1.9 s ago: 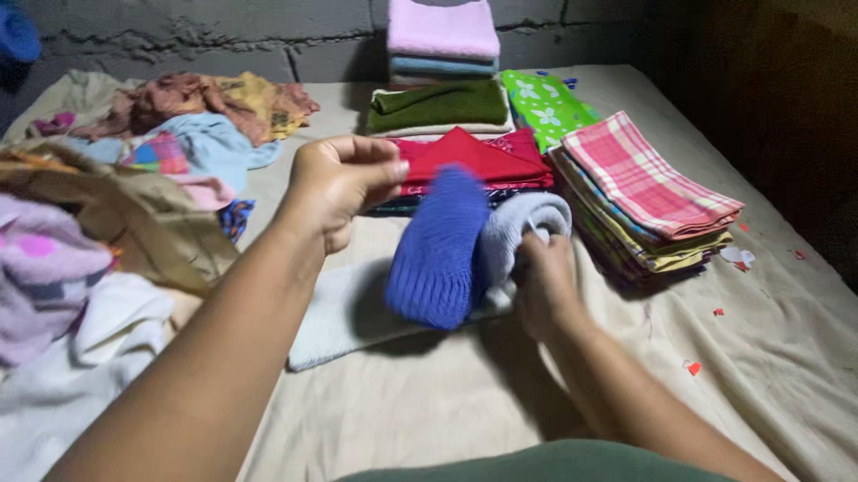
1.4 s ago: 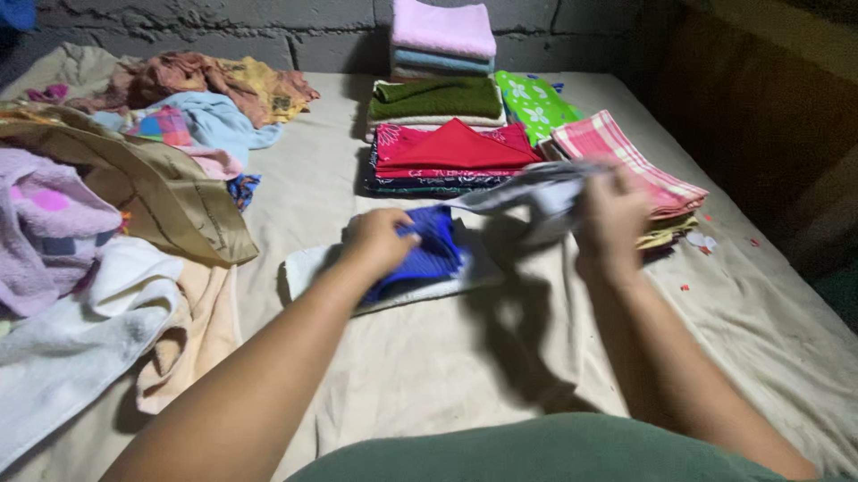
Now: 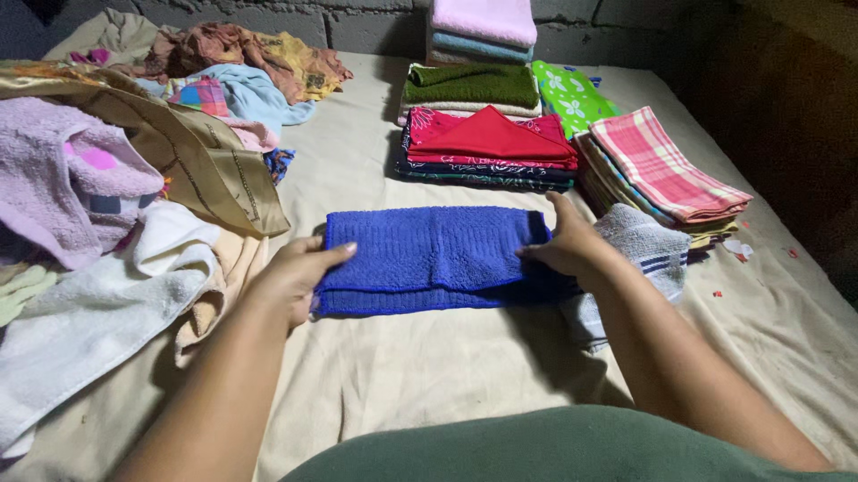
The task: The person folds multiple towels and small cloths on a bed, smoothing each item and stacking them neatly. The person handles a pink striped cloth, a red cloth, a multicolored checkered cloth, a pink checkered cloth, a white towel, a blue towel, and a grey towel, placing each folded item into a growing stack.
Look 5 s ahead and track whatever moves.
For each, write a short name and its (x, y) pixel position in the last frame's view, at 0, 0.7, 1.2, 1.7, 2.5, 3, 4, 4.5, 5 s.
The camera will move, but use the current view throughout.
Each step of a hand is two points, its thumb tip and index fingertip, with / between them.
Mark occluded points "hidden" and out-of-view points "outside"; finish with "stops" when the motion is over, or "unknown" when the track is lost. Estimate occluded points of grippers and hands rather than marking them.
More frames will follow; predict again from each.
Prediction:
blue towel: (436, 258) (423, 256) (433, 206) (444, 222) (423, 227) (426, 210) (437, 249) (433, 253) (434, 258)
left hand: (349, 246)/(339, 239) (341, 284)/(346, 265) (329, 119)/(326, 124) (426, 78)/(427, 80) (349, 321)/(351, 277) (327, 247)/(330, 237) (344, 259)/(345, 219) (430, 241)/(412, 212) (369, 259)/(331, 225)
right hand: (521, 248)/(551, 192) (505, 295)/(501, 262) (544, 135)/(538, 131) (448, 85)/(453, 89) (506, 287)/(518, 246) (542, 275)/(533, 249) (532, 242)/(544, 199) (428, 262)/(423, 220) (454, 259)/(479, 217)

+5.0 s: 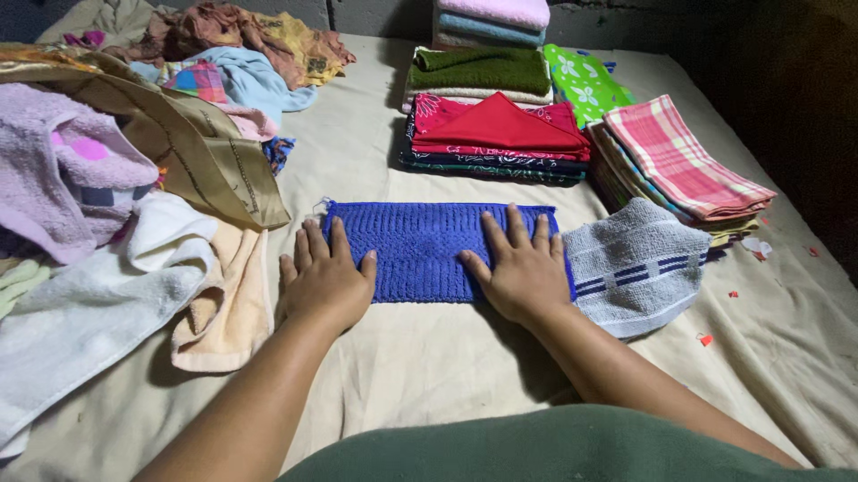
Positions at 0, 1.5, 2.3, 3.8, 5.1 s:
blue towel: (437, 252) (405, 208) (423, 223) stops
small white towel: (409, 271) (409, 271) (423, 245) (426, 235) (427, 250)
grey towel with navy stripes: (635, 268) (635, 268) (635, 268) (635, 268) (575, 183)
left hand: (370, 252)/(331, 216) (336, 272)/(296, 241) (317, 236)/(327, 207) (409, 243)/(361, 207) (456, 220)/(471, 194)
right hand: (459, 253)/(485, 209) (495, 243)/(530, 202) (565, 208)/(543, 179) (481, 240)/(498, 207) outside/(658, 18)

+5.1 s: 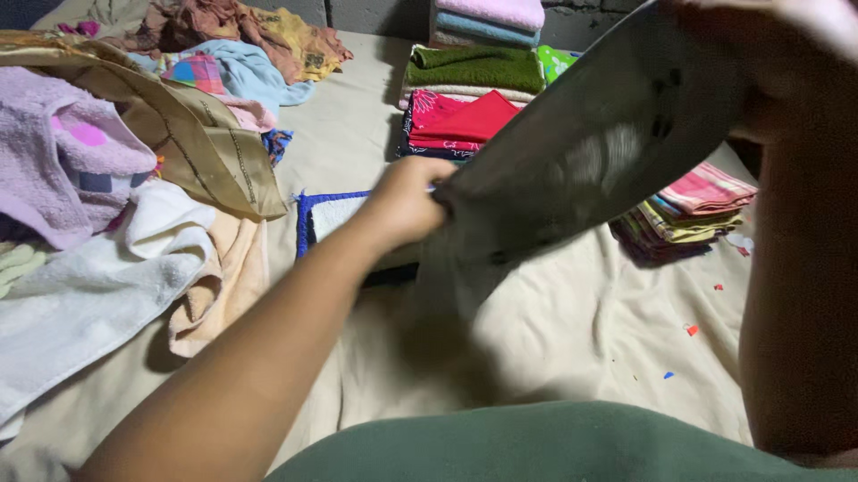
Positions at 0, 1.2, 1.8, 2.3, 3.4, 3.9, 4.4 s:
grey towel with navy stripes: (570, 161) (433, 189) (456, 60) (429, 231) (431, 214) (437, 222) (443, 221)
left hand: (454, 208)/(469, 183) (440, 192)/(447, 124) (309, 91)/(315, 51) (310, 248)/(331, 226) (322, 219)/(324, 193) (315, 229)/(325, 199) (297, 223)/(309, 200)
right hand: outside/(651, 14) (483, 187)/(474, 149) (601, 69)/(602, 31) (558, 232)/(536, 234) (561, 217)/(551, 206) (567, 234)/(554, 219) (595, 230)/(587, 210)

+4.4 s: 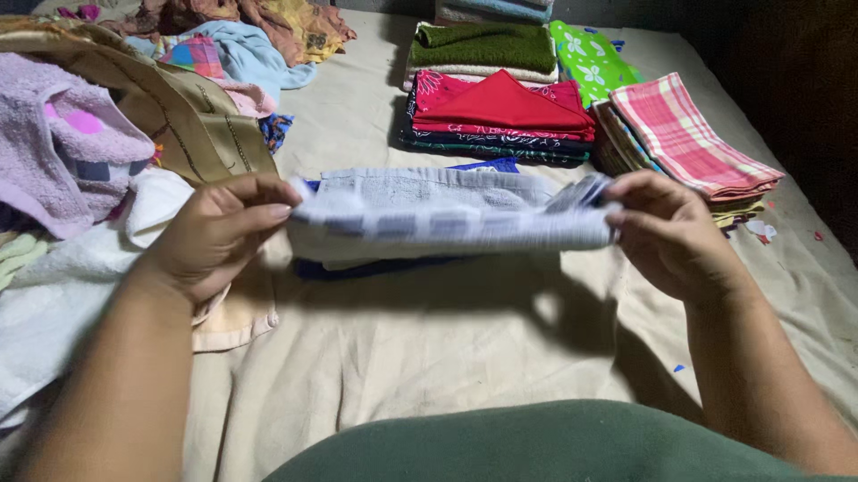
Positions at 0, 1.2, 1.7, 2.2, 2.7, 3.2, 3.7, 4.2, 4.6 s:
grey towel with navy stripes: (445, 214) (446, 218) (441, 223) (446, 216) (439, 225) (441, 225) (433, 218) (403, 219) (396, 214)
left hand: (296, 217)/(309, 192) (330, 205)/(339, 164) (339, 225)/(336, 183) (341, 216)/(333, 170) (411, 198)/(408, 172) (374, 228)/(337, 191) (358, 212)/(364, 201) (356, 188)/(374, 193) (364, 215)/(361, 181)
right hand: (609, 223)/(601, 201) (579, 204)/(566, 178) (553, 225)/(562, 188) (569, 213)/(591, 176) (486, 194)/(472, 173) (525, 237)/(561, 200) (544, 204)/(542, 202) (398, 194)/(397, 177) (444, 200)/(464, 186)

